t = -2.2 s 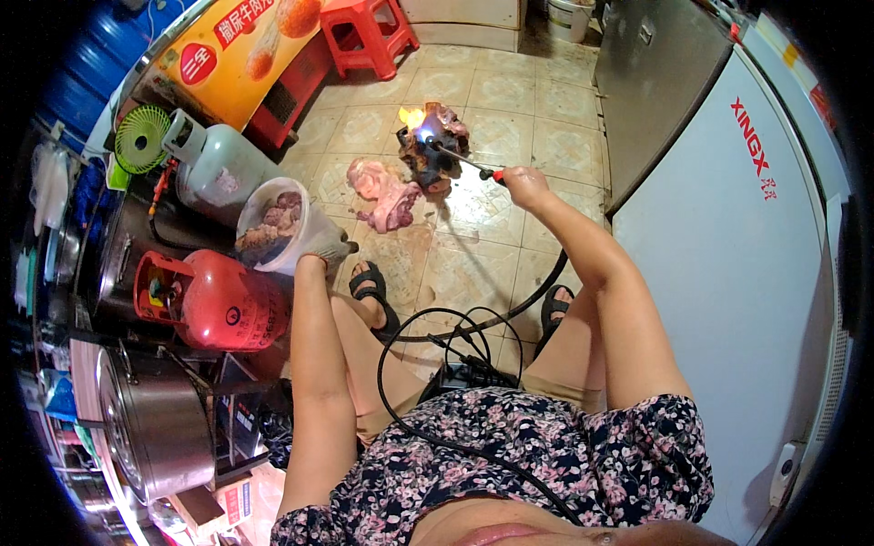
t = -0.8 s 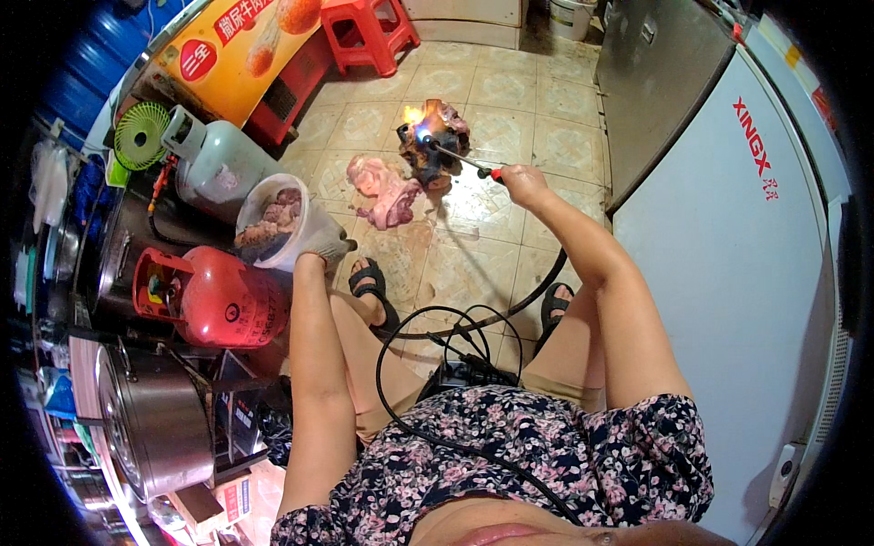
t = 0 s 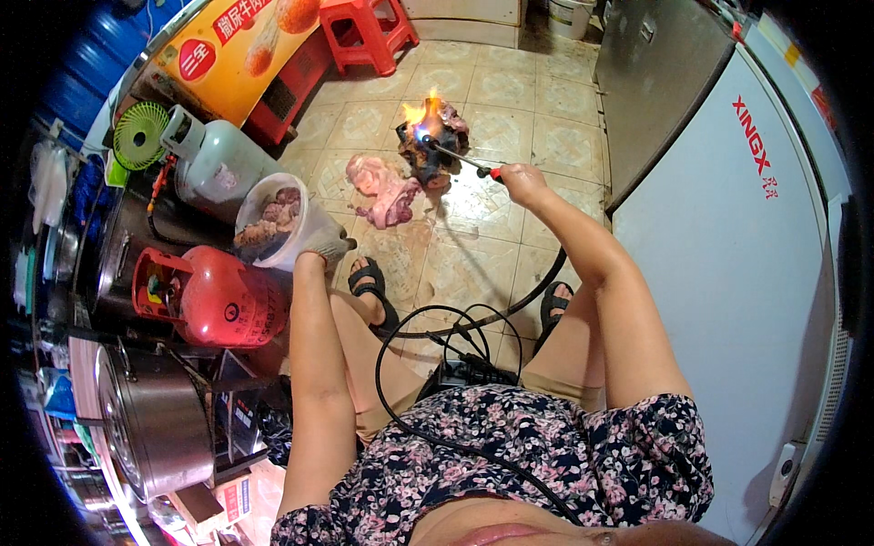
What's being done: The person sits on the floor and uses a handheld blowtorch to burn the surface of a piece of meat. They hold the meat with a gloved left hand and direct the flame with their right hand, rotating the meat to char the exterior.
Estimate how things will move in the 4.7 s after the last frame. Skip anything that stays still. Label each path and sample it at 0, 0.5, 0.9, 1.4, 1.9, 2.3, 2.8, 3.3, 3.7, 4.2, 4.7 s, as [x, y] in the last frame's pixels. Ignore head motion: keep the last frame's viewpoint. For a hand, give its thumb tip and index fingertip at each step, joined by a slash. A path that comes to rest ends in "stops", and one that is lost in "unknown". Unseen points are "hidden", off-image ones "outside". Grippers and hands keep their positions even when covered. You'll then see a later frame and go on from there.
gas blowtorch with red handle: [474, 164] [475, 163] [478, 162] [483, 156] [485, 150] stops
right hand: [511, 179]/[507, 181] [509, 178]/[507, 180] [511, 178]/[510, 180] [512, 169]/[510, 171] [510, 165]/[509, 167] stops

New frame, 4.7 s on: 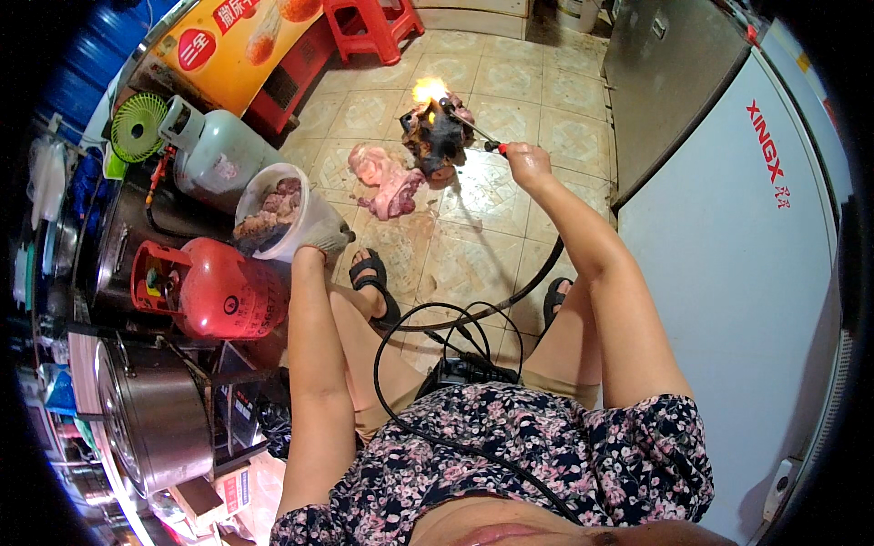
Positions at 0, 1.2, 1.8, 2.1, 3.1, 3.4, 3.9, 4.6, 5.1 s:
gas blowtorch with red handle: [488, 138] [498, 159] [493, 164] [497, 167] [483, 166] stops
left hand: [344, 240]/[343, 233] [363, 229]/[352, 228] stops
right hand: [515, 155]/[515, 157] [528, 176]/[527, 177] [524, 179]/[523, 180] [529, 181]/[524, 183] [518, 179]/[518, 181] [520, 179]/[517, 180] stops

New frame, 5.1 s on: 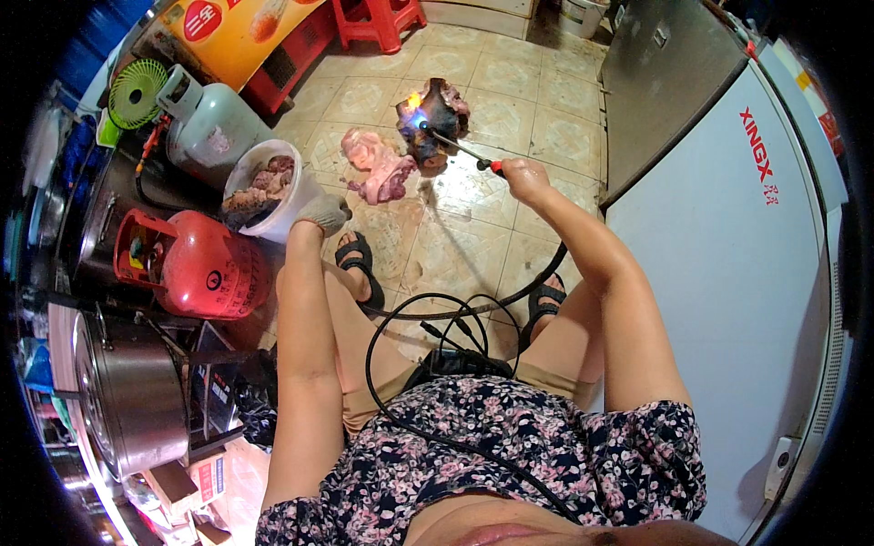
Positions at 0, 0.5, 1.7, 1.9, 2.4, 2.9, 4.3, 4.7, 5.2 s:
gas blowtorch with red handle: [477, 157] [479, 156] [481, 152] [481, 150] [481, 149] [480, 150] [476, 176] [478, 179] [469, 188]
left hand: [348, 214]/[341, 213] [349, 213]/[342, 211] [350, 216]/[341, 208] [351, 216]/[341, 210] [351, 214]/[342, 213] [350, 214]/[342, 213] [356, 200]/[353, 200] [357, 198]/[356, 196] [359, 207]/[354, 206]
right hand: [515, 175]/[510, 172] [516, 173]/[510, 171] [517, 171]/[510, 169] [515, 170]/[511, 169] [512, 167]/[511, 168] [512, 167]/[510, 168] [516, 206]/[516, 194] [511, 216]/[515, 203] [502, 222]/[503, 210]

